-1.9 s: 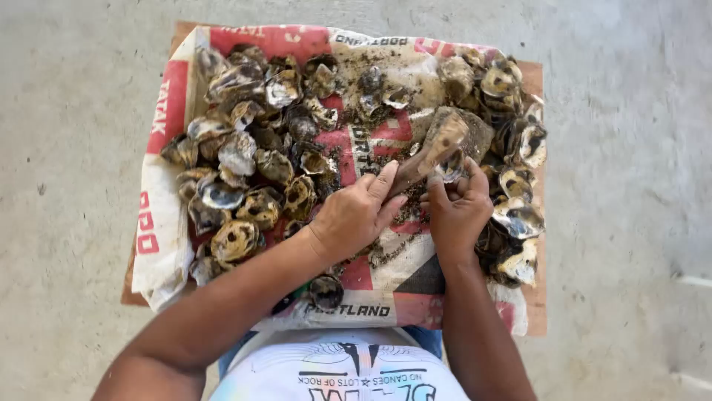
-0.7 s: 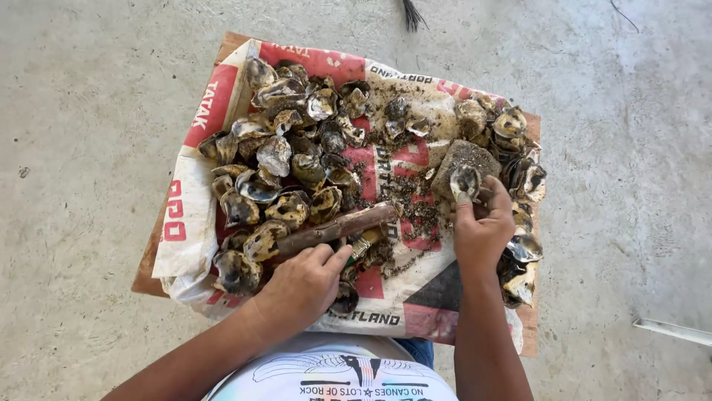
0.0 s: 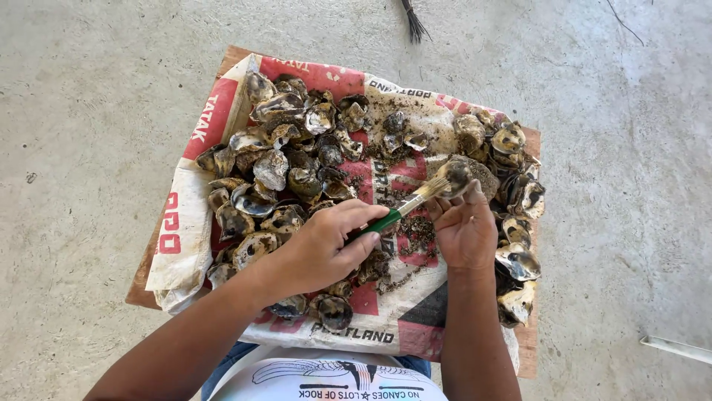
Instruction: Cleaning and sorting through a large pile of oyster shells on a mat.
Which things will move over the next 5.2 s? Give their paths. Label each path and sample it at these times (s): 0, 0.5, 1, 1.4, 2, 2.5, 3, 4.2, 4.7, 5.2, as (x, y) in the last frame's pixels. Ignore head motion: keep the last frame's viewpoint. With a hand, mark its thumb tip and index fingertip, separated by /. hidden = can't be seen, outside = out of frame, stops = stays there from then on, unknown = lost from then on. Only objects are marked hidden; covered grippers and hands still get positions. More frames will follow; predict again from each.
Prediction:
green-handled paintbrush: (386, 221) (388, 197) (420, 208) (403, 195) (412, 192) (435, 209) (410, 184) (409, 205) (432, 214) (407, 196)
left hand: (375, 239)/(386, 211) (363, 225)/(379, 199) (392, 244)/(408, 217) (382, 223)/(391, 202) (391, 223)/(397, 197) (411, 243)/(423, 219) (388, 219)/(396, 191) (380, 236)/(390, 210) (404, 251)/(417, 221) (385, 231)/(395, 202)

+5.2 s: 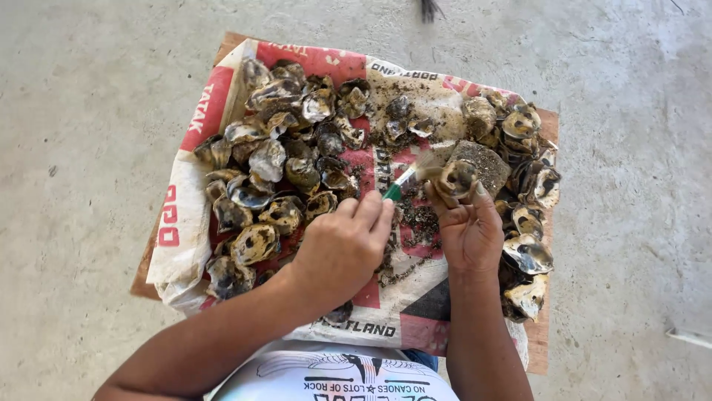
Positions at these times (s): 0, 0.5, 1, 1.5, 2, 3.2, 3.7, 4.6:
green-handled paintbrush: (390, 195) (413, 219) (395, 193) (418, 206) (416, 182) (394, 209) (402, 196) (401, 197)
left hand: (376, 230)/(386, 199) (391, 252)/(406, 227) (379, 230)/(391, 199) (401, 236)/(410, 214) (400, 216)/(412, 185) (369, 239)/(384, 214) (379, 227)/(392, 200) (372, 232)/(389, 203)

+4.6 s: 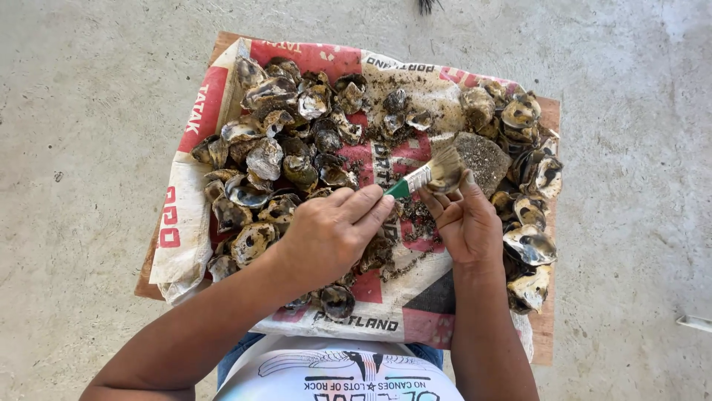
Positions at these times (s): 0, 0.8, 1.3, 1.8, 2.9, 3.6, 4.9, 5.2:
green-handled paintbrush: (396, 192) (404, 207) (382, 185) (381, 202) (408, 225) (393, 209) (386, 199) (401, 222)
oyster shell: (446, 176) (453, 170) (457, 170) (455, 170) (455, 179) (456, 191) (458, 193) (453, 198)
left hand: (368, 227)/(385, 197) (384, 235)/(390, 213) (369, 221)/(376, 193) (367, 231)/(374, 209) (384, 261)/(400, 231) (368, 235)/(377, 215) (361, 224)/(372, 206) (376, 246)/(382, 227)
right hand: (470, 174)/(449, 166) (477, 181)/(468, 171) (485, 177)/(466, 164) (480, 174)/(462, 166) (478, 183)/(451, 159) (483, 199)/(452, 163) (482, 186)/(463, 169) (481, 183)/(458, 169)

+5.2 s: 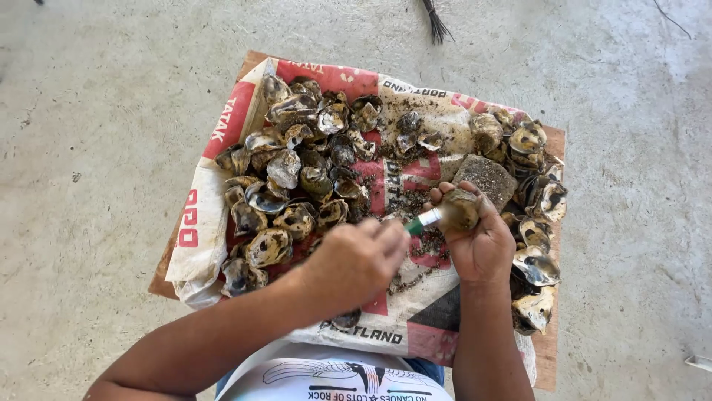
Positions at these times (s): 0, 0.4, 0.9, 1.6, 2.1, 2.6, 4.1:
green-handled paintbrush: (412, 228) (408, 214) (420, 224) (391, 225) (381, 233) (379, 245) (352, 258)
oyster shell: (461, 209) (457, 206) (462, 208) (462, 214) (589, 269) (625, 341) hidden
left hand: (386, 250)/(393, 232) (393, 243)/(399, 223) (396, 253)/(406, 230) (369, 250)/(382, 228) (360, 257)/(369, 240) (358, 267)/(366, 251) (324, 289)/(343, 263)
right hand: (488, 196)/(466, 182) (497, 194)/(462, 180) (508, 197)/(461, 186) (476, 211)/(463, 188) (587, 288)/(590, 265) (609, 345)/(626, 332) (418, 227)/(417, 203)

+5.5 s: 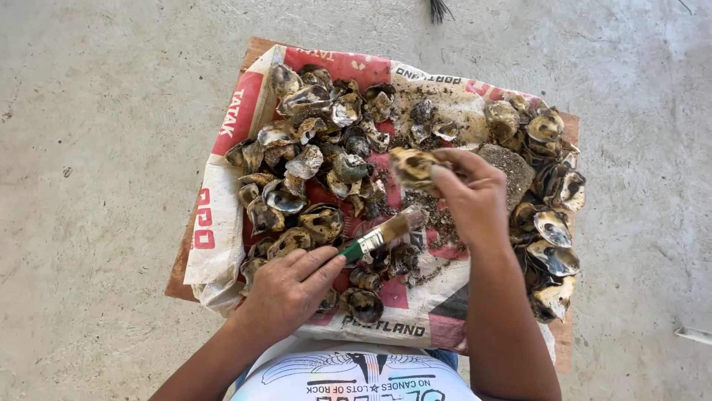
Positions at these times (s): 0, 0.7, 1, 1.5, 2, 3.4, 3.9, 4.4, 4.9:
wooden stick: (373, 232) (373, 232) (369, 235) (380, 223) (440, 176) (463, 182) (485, 166) (450, 171) (440, 176)
green-handled paintbrush: (350, 253) (327, 200) (316, 205) stops
oyster shell: (415, 168) (470, 183) (476, 178) (493, 172) (479, 185) (500, 185) (503, 182) (503, 185) (472, 189)
left hand: (327, 280)/(339, 258) (313, 223)/(319, 201) (354, 263)/(358, 232) (374, 248)/(370, 219) (424, 198)/(412, 167) (443, 216)/(433, 180) (463, 213)/(454, 165) (435, 201)/(422, 162) (427, 209)/(415, 175)
right hand: (435, 176)/(433, 156) (487, 199)/(468, 189) (499, 198)/(483, 189) (507, 183)/(497, 182) (502, 185)/(492, 181) (494, 192)/(520, 176) (493, 190)/(520, 176) (491, 195)/(520, 181) (476, 207)/(508, 171)

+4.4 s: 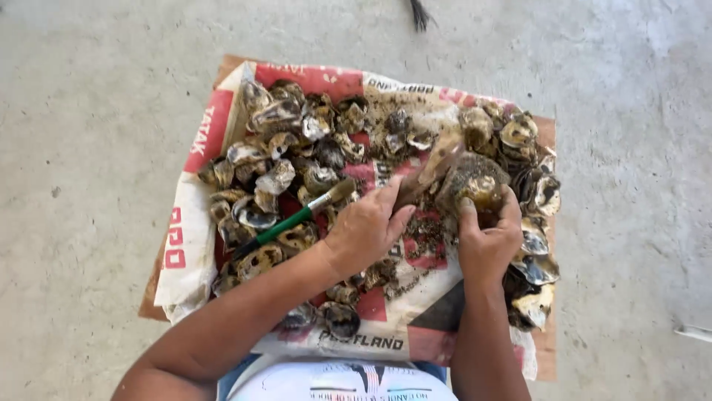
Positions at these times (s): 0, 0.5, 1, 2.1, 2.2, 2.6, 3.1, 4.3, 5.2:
wooden stick: (425, 178) (415, 184) (438, 193) (441, 186) (454, 179) (451, 190) (451, 184) (341, 264) hidden
green-handled paintbrush: (295, 219) (295, 219) (295, 219) (295, 219) (295, 219) (295, 219) (295, 219) (303, 222) (388, 223)
oyster shell: (479, 190) (449, 195) (472, 196) (472, 197) (475, 195) (479, 198) (477, 196) (437, 186) (441, 173)
left hand: (410, 209)/(397, 171) (402, 218)/(390, 184) (418, 230)/(408, 188) (424, 222)/(415, 184) (429, 223)/(420, 179) (428, 228)/(420, 186) (425, 226)/(418, 181) (294, 238)/(286, 228) (367, 251)/(385, 216)
right hand: (468, 200)/(498, 185) (455, 213)/(484, 176) (460, 210)/(498, 181) (460, 205)/(493, 187) (460, 205)/(493, 187) (462, 205)/(494, 187) (462, 206)/(493, 190) (463, 192)/(442, 175) (457, 188)/(460, 163)

